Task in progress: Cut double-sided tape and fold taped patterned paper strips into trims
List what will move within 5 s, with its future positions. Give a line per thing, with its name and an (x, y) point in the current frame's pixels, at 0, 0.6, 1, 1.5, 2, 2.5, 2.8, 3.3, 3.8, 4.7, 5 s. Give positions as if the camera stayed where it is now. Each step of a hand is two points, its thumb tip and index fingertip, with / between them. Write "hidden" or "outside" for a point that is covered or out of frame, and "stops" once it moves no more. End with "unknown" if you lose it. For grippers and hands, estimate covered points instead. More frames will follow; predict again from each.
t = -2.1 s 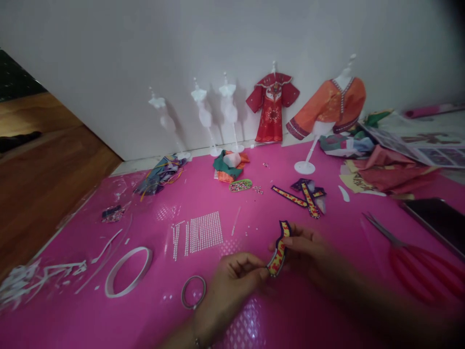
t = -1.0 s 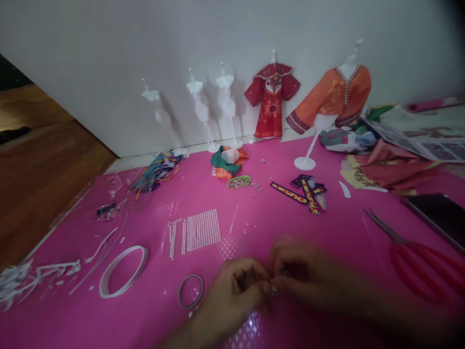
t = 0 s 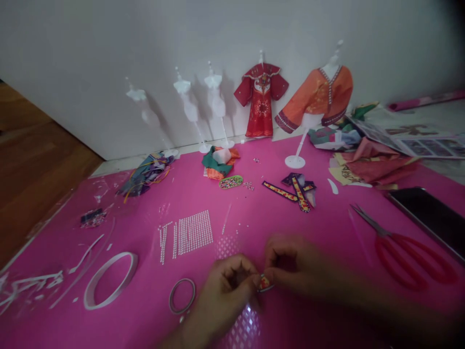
purple-edged yellow patterned strip: (264, 282) (264, 284) (265, 284) (264, 285) (265, 287) (266, 287) (267, 288) (266, 290) (267, 291) (265, 285) (263, 280)
left hand: (260, 277)/(256, 286) (260, 281)/(259, 287) (261, 280)/(262, 288) (260, 277)/(262, 287) (264, 282)/(261, 287) (266, 287)/(261, 287) (265, 287)/(261, 289) (265, 289)/(261, 290) (267, 294)/(261, 291) (264, 285)/(257, 286) (258, 278)/(254, 283)
right hand: (266, 272)/(270, 277) (268, 277)/(271, 283) (271, 275)/(272, 282) (270, 276)/(271, 283) (268, 279)/(270, 284) (268, 278)/(271, 285) (267, 279)/(271, 285) (267, 282)/(272, 287) (266, 281)/(273, 287) (266, 275)/(265, 273) (273, 270)/(274, 278)

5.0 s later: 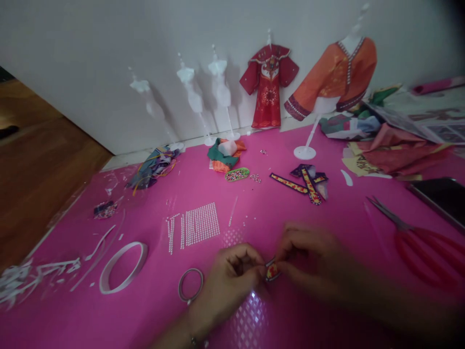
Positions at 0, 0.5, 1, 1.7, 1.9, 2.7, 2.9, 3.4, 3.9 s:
purple-edged yellow patterned strip: (272, 271) (270, 271) (270, 264) (271, 267) (268, 262) (261, 258) (264, 260) (276, 245) (282, 247)
small white tape backing strip: hidden hidden hidden hidden hidden (280, 238) (282, 253) (277, 237) (274, 225)
left hand: (266, 270)/(262, 274) (270, 271)/(265, 276) (267, 272)/(271, 276) (274, 269)/(271, 273) (271, 264)/(266, 271) (251, 269)/(247, 267) (251, 272)/(246, 267) (277, 275)/(263, 271) (272, 286)/(261, 291)
right hand: (282, 262)/(283, 270) (278, 265)/(275, 277) (276, 264)/(280, 277) (280, 264)/(281, 272) (282, 258)/(280, 263) (286, 236)/(287, 237) (285, 249)/(283, 248) (273, 216)/(279, 225) (274, 221)/(280, 223)

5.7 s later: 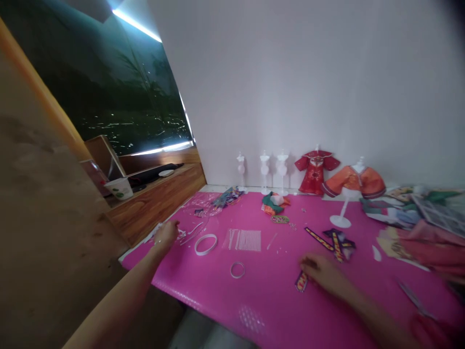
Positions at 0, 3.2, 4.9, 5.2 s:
purple-edged yellow patterned strip: (302, 278) (304, 262) stops
left hand: (184, 225)/(181, 221) (305, 277)/(310, 265) (287, 272)/(291, 257) (289, 278)/(293, 263)

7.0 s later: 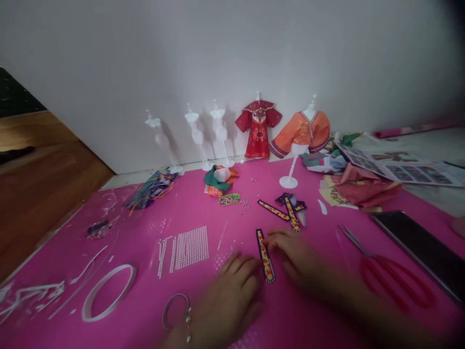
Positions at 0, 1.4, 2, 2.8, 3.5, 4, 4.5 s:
left hand: (261, 304)/(266, 284) (263, 323)/(267, 286) (261, 317)/(266, 287) (266, 318)/(263, 290) (263, 304)/(268, 298) (262, 312)/(271, 303) (259, 306)/(260, 309)
right hand: (287, 260)/(270, 256) (282, 277)/(264, 260) (277, 280)/(261, 257) (278, 276)/(264, 255) (279, 280)/(262, 260) (279, 283)/(265, 273) (276, 302)/(289, 320)

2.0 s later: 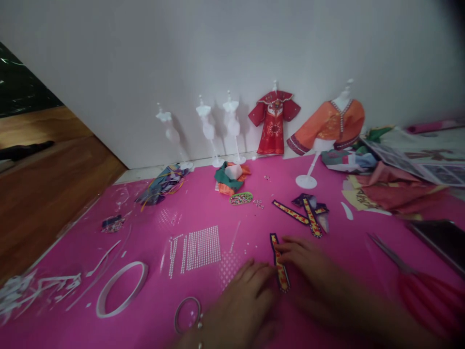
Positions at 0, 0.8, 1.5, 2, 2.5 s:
left hand: (279, 329)/(283, 296) (285, 332)/(281, 299) (282, 317)/(288, 310) (281, 325)/(291, 316) (278, 319)/(278, 321)
right hand: (296, 290)/(278, 264) (296, 285)/(280, 261) (299, 290)/(279, 267) (301, 295)/(285, 283) (302, 322)/(316, 342)

